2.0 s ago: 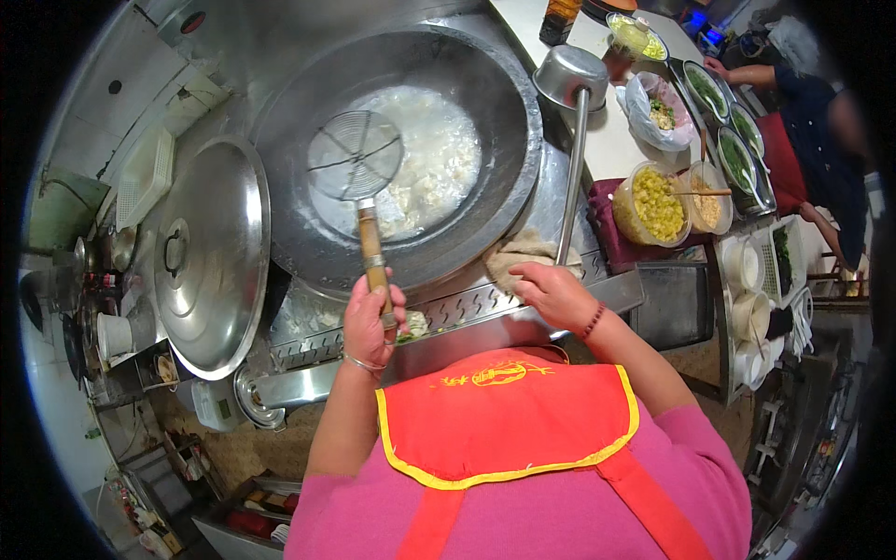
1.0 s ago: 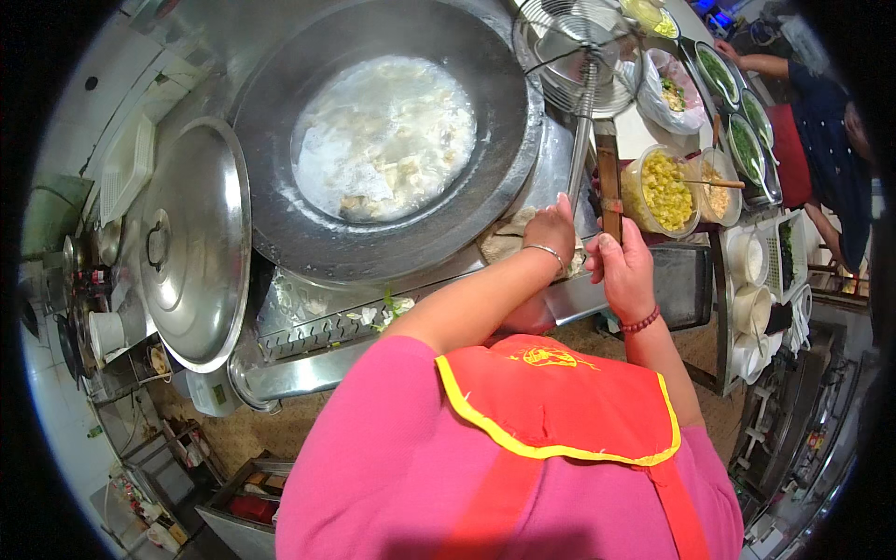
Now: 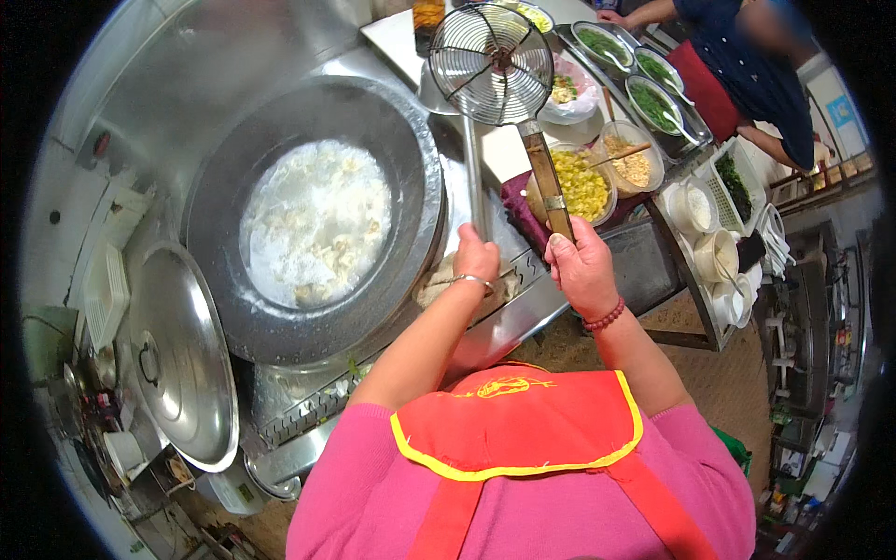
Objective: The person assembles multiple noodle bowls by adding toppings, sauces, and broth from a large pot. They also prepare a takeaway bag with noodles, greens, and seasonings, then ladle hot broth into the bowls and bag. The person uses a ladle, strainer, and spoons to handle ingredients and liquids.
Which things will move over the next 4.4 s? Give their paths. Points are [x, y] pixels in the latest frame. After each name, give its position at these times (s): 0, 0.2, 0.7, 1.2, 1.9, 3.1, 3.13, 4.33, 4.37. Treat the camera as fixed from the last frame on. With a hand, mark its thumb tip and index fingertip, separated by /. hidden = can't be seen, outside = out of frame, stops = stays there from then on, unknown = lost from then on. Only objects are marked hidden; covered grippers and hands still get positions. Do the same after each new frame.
wire skimmer with wooden handle: [515, 104] [527, 95] [600, 76] [366, 159] [339, 193] [324, 193] [324, 190] [350, 170] [347, 172]
long-handled steel ladle: [463, 112] [475, 77] [211, 140] [169, 345] [192, 276] [209, 278] [209, 277] [193, 256] [191, 256]
portion of boiled wontons: hidden hidden hidden hidden hidden [300, 186] [298, 180] [216, 228] [212, 229]
left hand: [487, 244]/[470, 229] [463, 237]/[442, 226] [291, 312]/[303, 294] [270, 428]/[277, 427] [281, 394]/[286, 391] [294, 389]/[297, 387] [295, 389]/[298, 388] [275, 371]/[278, 368] [273, 373]/[275, 369]
right hand: [553, 239]/[546, 226] [564, 236]/[561, 229] [602, 235]/[600, 242] [431, 202]/[439, 201] [377, 211]/[384, 222] [388, 242]/[383, 244] [389, 242]/[384, 243] [377, 192]/[383, 195] [370, 195]/[375, 200]

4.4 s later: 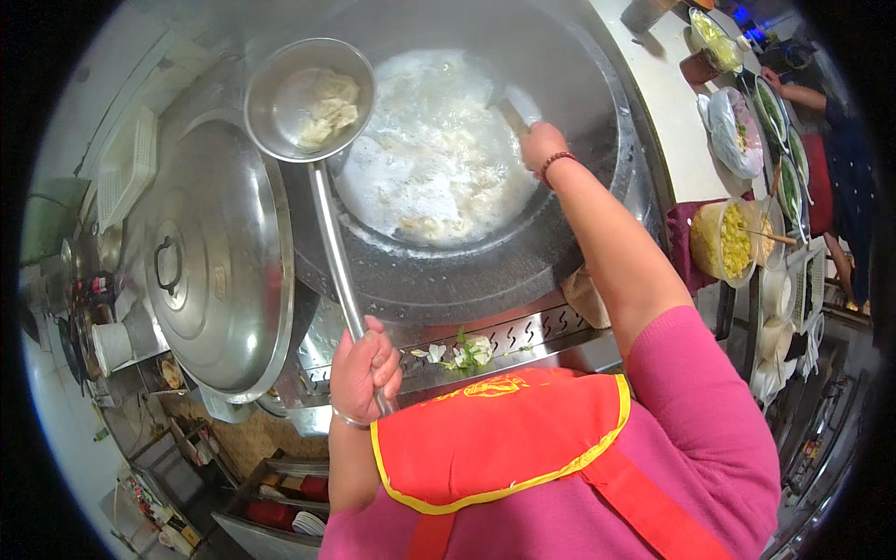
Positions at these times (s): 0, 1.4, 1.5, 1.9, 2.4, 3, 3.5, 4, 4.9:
wire skimmer with wooden handle: [505, 101] [385, 118] [393, 115] [427, 124] [440, 116] [477, 77] [464, 105] [478, 98] [425, 104]
long-handled steel ladle: [314, 144] [260, 171] [260, 171] [280, 172] [314, 173] [367, 183] [324, 167] [349, 175] [358, 175]
portion of boiled wontons: [328, 109] [262, 137] [264, 138] [286, 136] [320, 146] [374, 157] [331, 134] [357, 147] [368, 146]
left hand: [373, 332]/[375, 326] [345, 360]/[350, 351] [346, 360]/[351, 351] [357, 357]/[362, 349] [377, 340]/[379, 338] [409, 311]/[409, 318] [378, 321]/[381, 322] [394, 317]/[396, 322] [402, 312]/[402, 318]
right hand: [526, 139]/[526, 146] [445, 154]/[451, 167] [455, 155]/[459, 166] [481, 162]/[485, 171] [503, 173]/[499, 179] [537, 160]/[537, 153] [514, 152]/[509, 160] [535, 153]/[530, 155] [522, 180]/[519, 163]

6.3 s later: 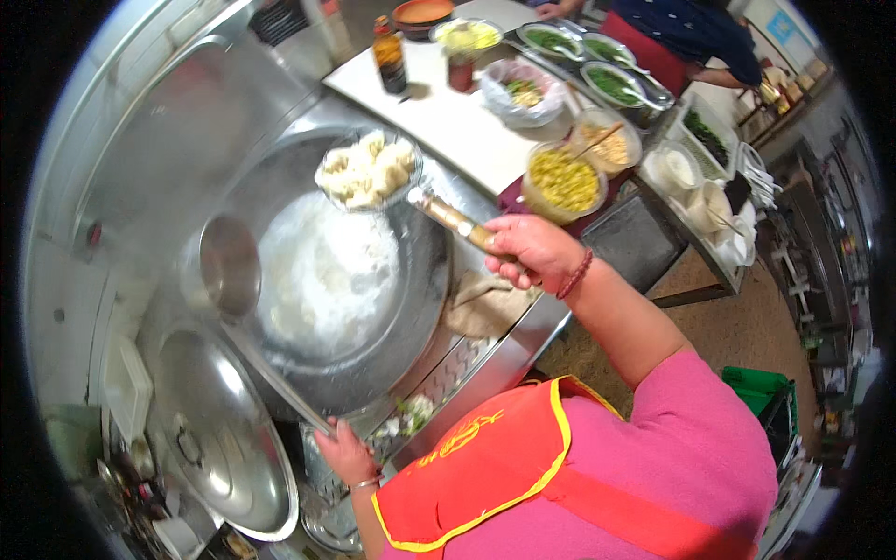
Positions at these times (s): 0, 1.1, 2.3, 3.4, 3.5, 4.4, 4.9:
wire skimmer with wooden handle: [399, 186] [580, 25] [362, 178] [250, 111] [217, 160] [289, 152] [317, 150]
long-handled steel ladle: [228, 301] [294, 244] [222, 345] [192, 393] [186, 397] [196, 387] [215, 352]
portion of boiled wontons: [365, 169] [550, 38] [550, 38] [550, 38] [550, 38] hidden hidden
left hand: [341, 421]/[334, 420] [403, 358]/[398, 361] [343, 441]/[341, 440] [329, 479]/[325, 476] [325, 480]/[322, 479] [321, 479]/[318, 478] [327, 454]/[325, 452]
right hand: [491, 241]/[481, 243] [589, 52]/[586, 60] [417, 217]/[419, 210] [269, 130]/[277, 124] [246, 171]/[250, 157] [210, 161]/[221, 152] [364, 169]/[368, 166]

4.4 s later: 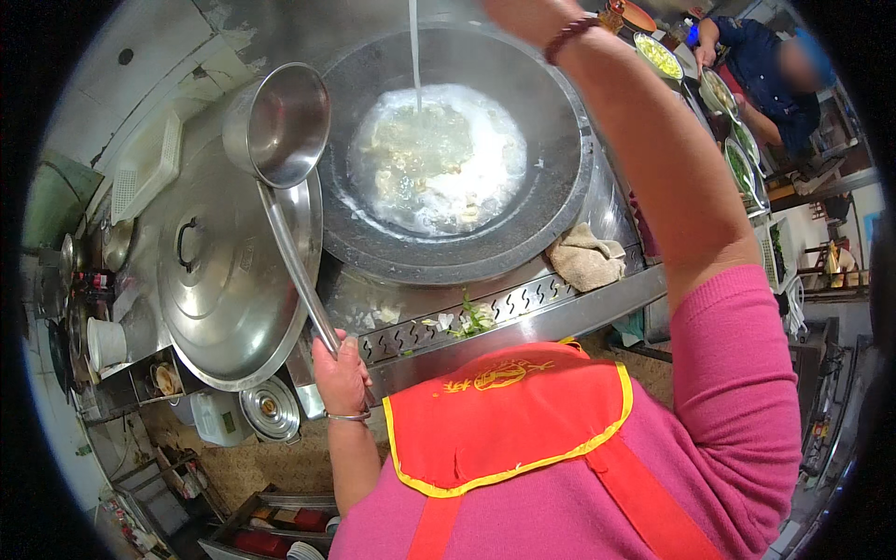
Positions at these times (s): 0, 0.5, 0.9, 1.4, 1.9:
wire skimmer with wooden handle: [521, 34] [527, 52] [505, 136] [471, 119] [464, 85]
long-handled steel ladle: [270, 169] [315, 149] [336, 139] stops
left hand: [350, 338]/[344, 337] [374, 314]/[369, 311] [386, 300]/[381, 299] [393, 290]/[386, 290] [389, 289]/[382, 290]
right hand: outside [558, 92]/[558, 93] [531, 159]/[530, 161] [497, 153]/[495, 153] [507, 144]/[504, 145]

